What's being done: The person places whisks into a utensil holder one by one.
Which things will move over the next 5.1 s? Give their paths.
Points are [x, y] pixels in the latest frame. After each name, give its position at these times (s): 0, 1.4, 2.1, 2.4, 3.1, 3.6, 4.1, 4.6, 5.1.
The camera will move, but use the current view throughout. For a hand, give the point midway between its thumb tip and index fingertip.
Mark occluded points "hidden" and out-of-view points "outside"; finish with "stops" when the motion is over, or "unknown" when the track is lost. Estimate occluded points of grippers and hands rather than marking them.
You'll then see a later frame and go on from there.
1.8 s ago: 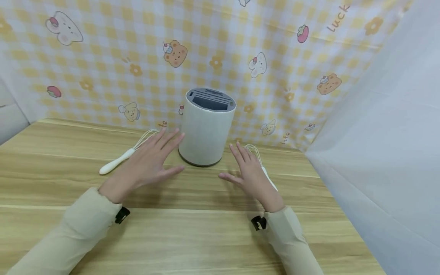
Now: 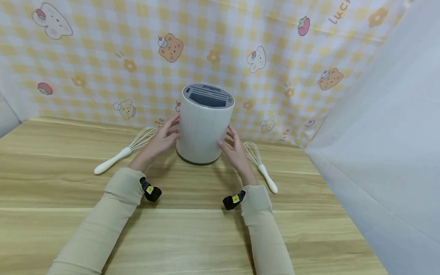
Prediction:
white cylindrical utensil holder: [203, 125] [203, 131] [203, 135] [202, 138] [202, 142] [202, 145] [202, 148] [202, 151] [202, 156]
left hand: [175, 122] [175, 125] [173, 131] [172, 133] [171, 140] [170, 145] [169, 149] [169, 152] [168, 157]
right hand: [221, 132] [222, 135] [223, 140] [223, 142] [224, 147] [224, 151] [224, 155] [225, 158] [226, 162]

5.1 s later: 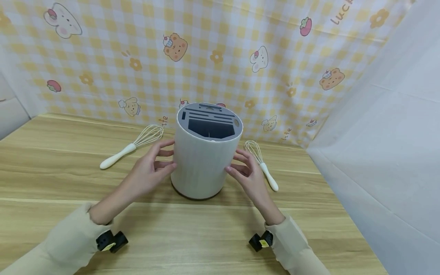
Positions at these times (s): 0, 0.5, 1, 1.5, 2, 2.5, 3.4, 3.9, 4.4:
left hand: [171, 152] [171, 156] [172, 160] [171, 159] [171, 160] [169, 158] [154, 129] [138, 128] [131, 136]
right hand: [228, 159] [229, 164] [230, 167] [239, 151] [239, 122] [237, 124] stops

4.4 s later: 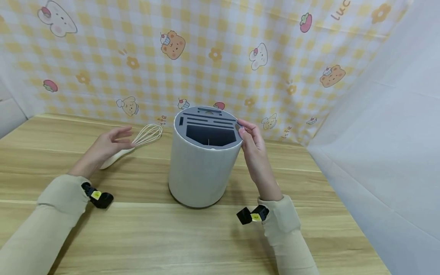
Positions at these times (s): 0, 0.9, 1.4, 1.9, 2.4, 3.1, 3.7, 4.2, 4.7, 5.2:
white wire whisk: [131, 146] [132, 147] [132, 147] [135, 138] [143, 113] [146, 79] [165, 94] [178, 109] [192, 131] [194, 134]
left hand: [129, 136] [130, 146] [130, 146] [132, 136] [139, 111] [136, 82] [155, 97] [162, 102] [180, 113] [185, 110]

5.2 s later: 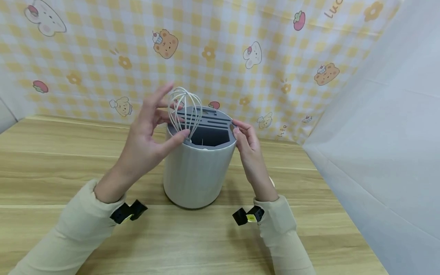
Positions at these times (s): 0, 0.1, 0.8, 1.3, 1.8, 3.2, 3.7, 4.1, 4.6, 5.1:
left hand: [177, 110] [181, 112] [188, 119] [165, 100] [168, 116] stops
right hand: [231, 125] [231, 125] [232, 125] [232, 126] [232, 126] [270, 140] [263, 157] [259, 163] stops

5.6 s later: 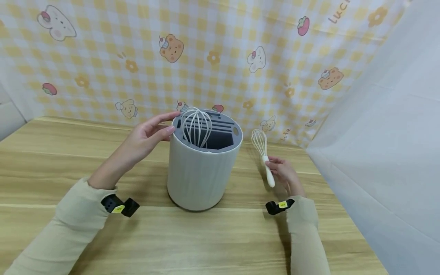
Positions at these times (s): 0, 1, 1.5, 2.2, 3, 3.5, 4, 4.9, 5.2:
white wire whisk: [265, 159] [288, 123] [293, 119] [249, 129] [225, 142] [223, 142] [219, 139] [214, 140] [214, 140]
left hand: [173, 119] [173, 119] [173, 119] [173, 119] [173, 119] [173, 119] [173, 120] [173, 121] [173, 129]
right hand: [264, 161] [286, 122] [293, 118] [257, 126] [237, 129] [236, 126] [225, 123] [257, 127] [241, 143]

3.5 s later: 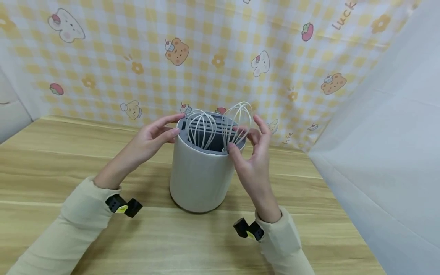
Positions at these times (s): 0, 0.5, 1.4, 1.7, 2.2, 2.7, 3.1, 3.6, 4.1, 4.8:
white cylindrical utensil holder: [204, 162] [204, 162] [204, 162] [204, 162] [204, 162] [205, 161] [205, 158] [207, 152] [207, 145] [206, 139]
left hand: [178, 121] [178, 121] [178, 123] [178, 130] [180, 146] [180, 145] [182, 141] [181, 138] [181, 136] [182, 129]
right hand: [240, 129] [229, 125] [261, 129] [245, 146] [231, 156] [232, 156] [231, 153] [231, 147] [231, 144] [228, 138]

